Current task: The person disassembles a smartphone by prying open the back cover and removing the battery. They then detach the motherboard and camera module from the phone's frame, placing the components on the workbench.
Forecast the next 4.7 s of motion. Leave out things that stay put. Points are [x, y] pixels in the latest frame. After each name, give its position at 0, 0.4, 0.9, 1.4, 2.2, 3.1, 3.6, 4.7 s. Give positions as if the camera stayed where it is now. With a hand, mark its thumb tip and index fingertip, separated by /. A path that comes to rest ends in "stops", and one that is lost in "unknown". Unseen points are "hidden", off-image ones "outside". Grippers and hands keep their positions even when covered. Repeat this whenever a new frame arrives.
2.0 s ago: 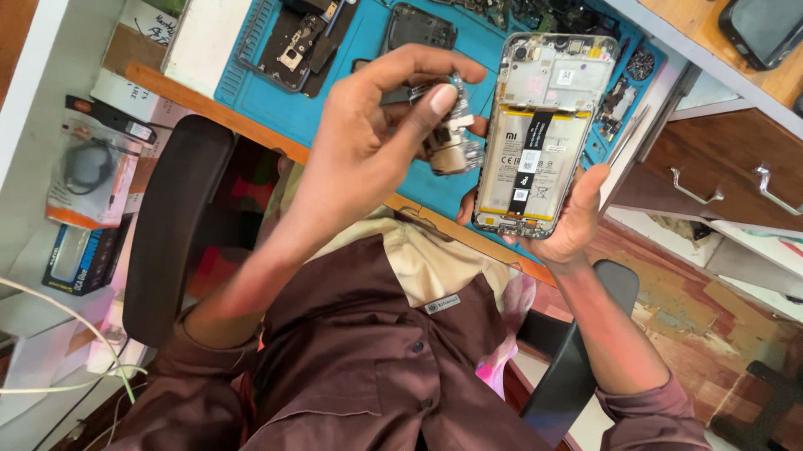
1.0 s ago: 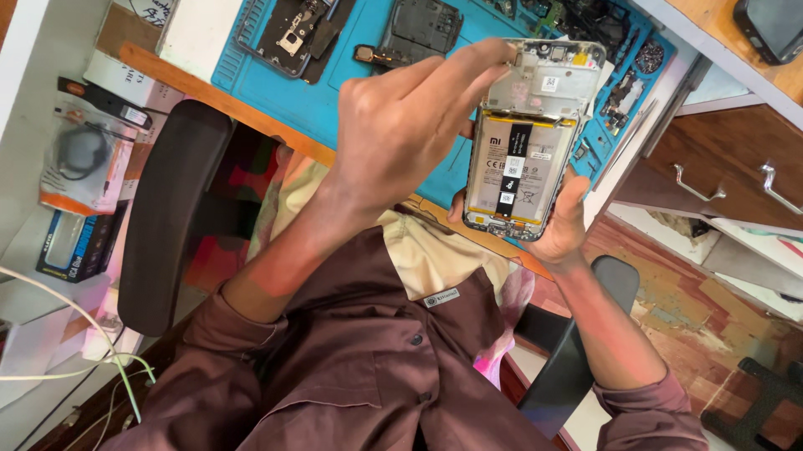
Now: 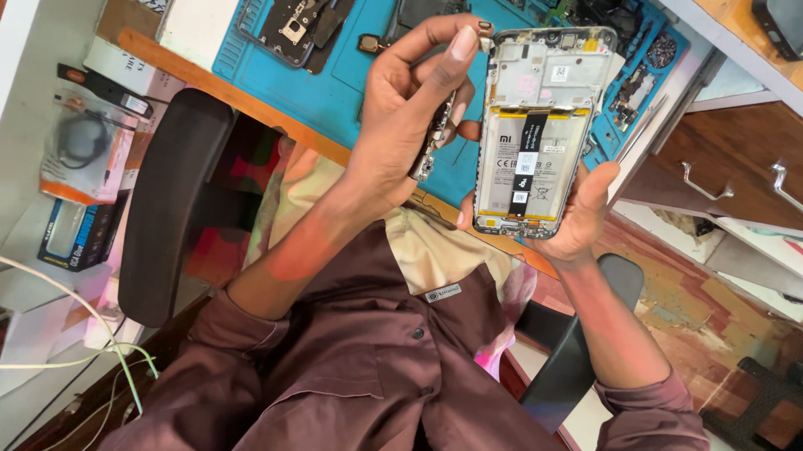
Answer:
opened smartphone frame with battery: [542, 132] [538, 123] [499, 111] [487, 98] stops
phone motherboard: [433, 135] [425, 138] [462, 136] [472, 138] [499, 120] [519, 110] [527, 110] [496, 129]
small camera module: [484, 28] [464, 33] [459, 58] [445, 64] [447, 42] [459, 82] [456, 95] [459, 130]
left hand: [466, 43]/[486, 44] [441, 44]/[463, 30] [448, 60]/[454, 53] [433, 67]/[441, 61] [437, 60]/[443, 41] [454, 91]/[458, 76] [444, 101]/[447, 84] [437, 124]/[447, 126]
right hand: [627, 171]/[500, 130] [629, 152]/[510, 98] [526, 103]/[505, 119] [513, 103]/[513, 98] [521, 143]/[519, 123] [545, 119]/[551, 131] [547, 122]/[564, 119] [519, 138]/[542, 130]

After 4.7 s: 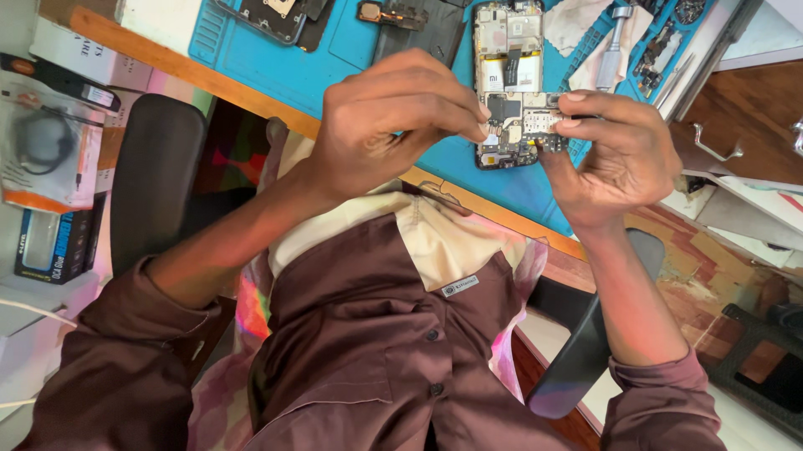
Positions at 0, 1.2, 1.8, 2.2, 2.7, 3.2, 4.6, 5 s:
phone motherboard: [524, 123] [524, 130] [513, 113] [501, 107] [498, 105] [494, 106] [490, 114] [490, 115]
small camera module: [487, 129] hidden hidden [475, 97] [473, 85] stops
left hand: [458, 121]/[475, 127] [469, 141]/[485, 140] [475, 121]/[476, 97] [465, 120]/[474, 91] [459, 89]/[471, 86] [458, 87]/[469, 89] stops
right hand: [544, 129]/[573, 119] [535, 132]/[563, 126] [530, 117]/[550, 96] [524, 101]/[528, 83] [525, 101]/[537, 105] [521, 105]/[537, 113] [511, 114]/[535, 127] [512, 113]/[531, 124]

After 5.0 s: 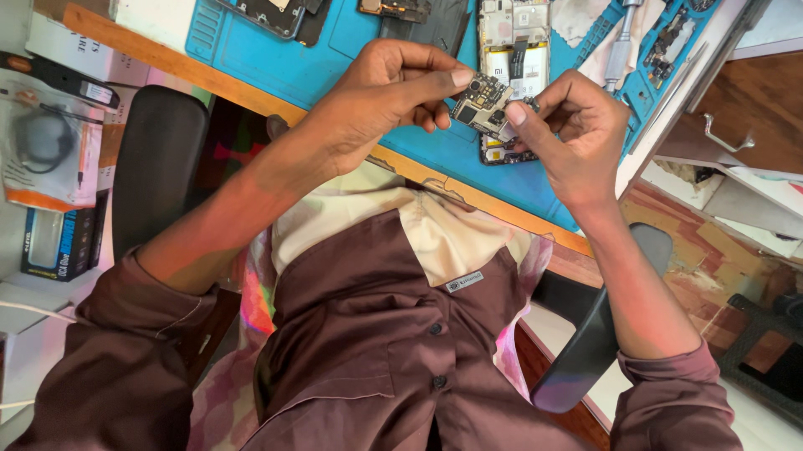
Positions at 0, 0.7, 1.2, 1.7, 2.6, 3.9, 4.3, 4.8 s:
opened smartphone frame with battery: [514, 74] [514, 74] [514, 74] [514, 74] [514, 74] [543, 119] [547, 164] [536, 189]
phone motherboard: [493, 108] [489, 107] [509, 107] [601, 67] outside [632, 59] [681, 84] [712, 150]
small camera module: [474, 79] [471, 79] [477, 80] [471, 64] [476, 97] [536, 178] [549, 223] [528, 259]
left hand: [466, 80]/[470, 87] [461, 79]/[467, 86] [463, 77]/[473, 75] [455, 64]/[468, 54] [465, 92]/[474, 87] [534, 179]/[541, 170] [534, 212]/[545, 207] [511, 242]/[528, 244]
right hand: [515, 106]/[535, 117] [511, 107]/[529, 115] [526, 105]/[542, 96] [604, 65]/[623, 63] outside [651, 72]/[657, 57] [709, 104]/[699, 93] [734, 153]/[712, 143]

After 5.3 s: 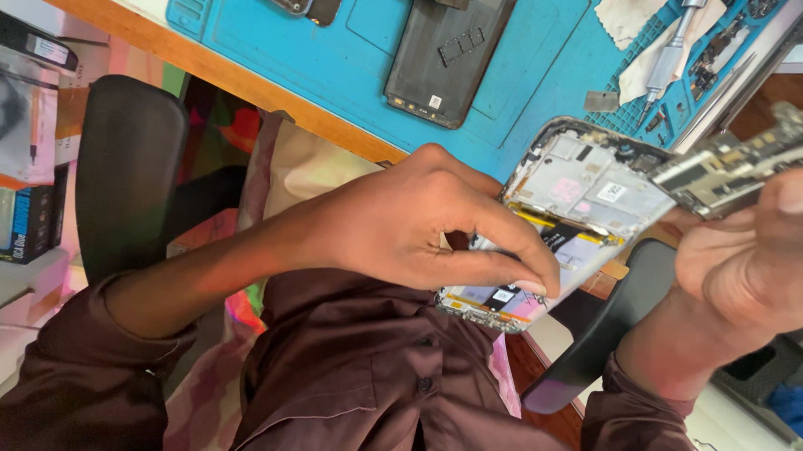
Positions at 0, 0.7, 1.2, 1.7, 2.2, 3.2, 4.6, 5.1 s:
opened smartphone frame with battery: [558, 223] [543, 182] [536, 175] [521, 172] [537, 186] [520, 176] [561, 112] [584, 74]
phone motherboard: [730, 165] [709, 69] [677, 92] [560, 110] [572, 157] [553, 125] [628, 84] [631, 60]
small camera module: [541, 298] [534, 248] [536, 245] [518, 234] [520, 243] [519, 240] [526, 178] [537, 149]
left hand: [519, 282]/[543, 279] [518, 236]/[540, 229] [520, 230]/[541, 222] [508, 224]/[521, 213] [496, 240]/[526, 229] [508, 227]/[527, 220] [514, 163]/[531, 161] [524, 139]/[532, 141]
right hand: [779, 185]/[745, 164] [734, 108]/[754, 80] [726, 132]/[764, 101] [625, 113]/[646, 88] [645, 166]/[671, 148] [614, 127]/[634, 108] [655, 92]/[693, 53] [666, 99]/[689, 62]

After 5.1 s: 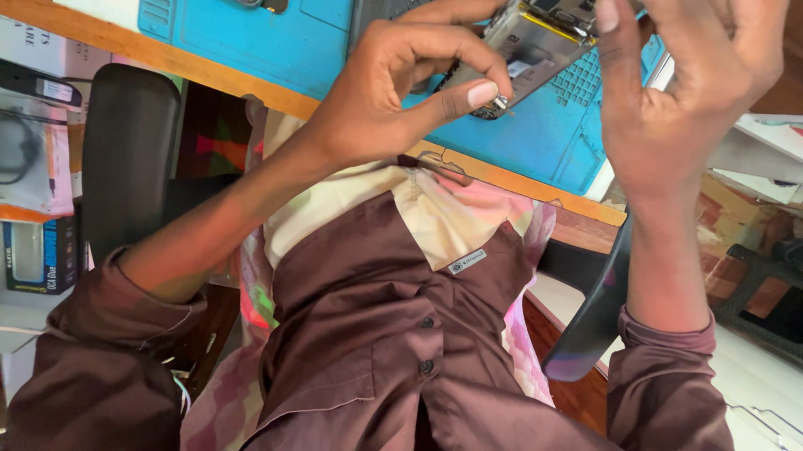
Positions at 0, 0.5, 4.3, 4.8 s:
opened smartphone frame with battery: [537, 35] [524, 39] [532, 52] [515, 63]
phone motherboard: [571, 9] [570, 10] [590, 17] [574, 29]
left hand: [487, 94]/[495, 96] [488, 106]/[490, 113] [505, 22]/outside unknown
right hand: [613, 44]/[626, 5] [587, 58]/outside [549, 33]/outside [537, 40]/outside

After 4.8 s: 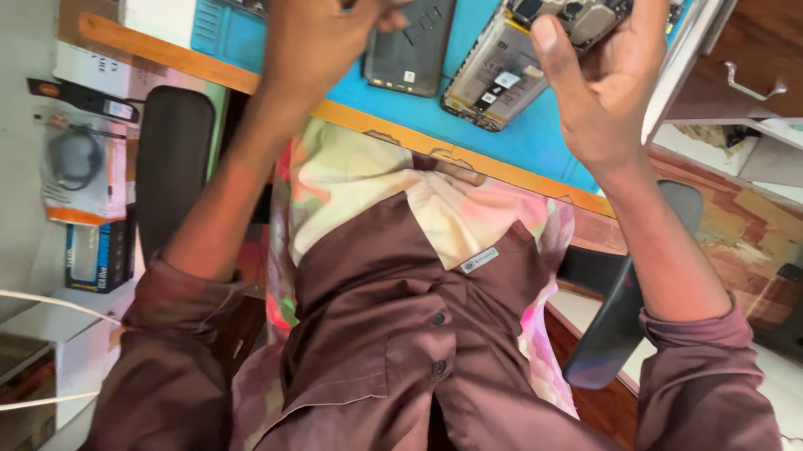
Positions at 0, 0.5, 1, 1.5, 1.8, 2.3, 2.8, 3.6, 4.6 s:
opened smartphone frame with battery: [521, 53] [518, 45] [508, 45] [497, 48] [485, 42] [492, 55] [477, 74] [449, 103] [460, 109]
phone motherboard: [577, 15] [553, 10] [529, 8] [509, 11] [501, 2] outside [480, 10] [452, 45] [469, 59]
right hand: [540, 28]/outside outside outside outside outside [507, 37]/[500, 28] [555, 17]/[518, 3] [475, 72]/[475, 24] [517, 40]/[494, 38]

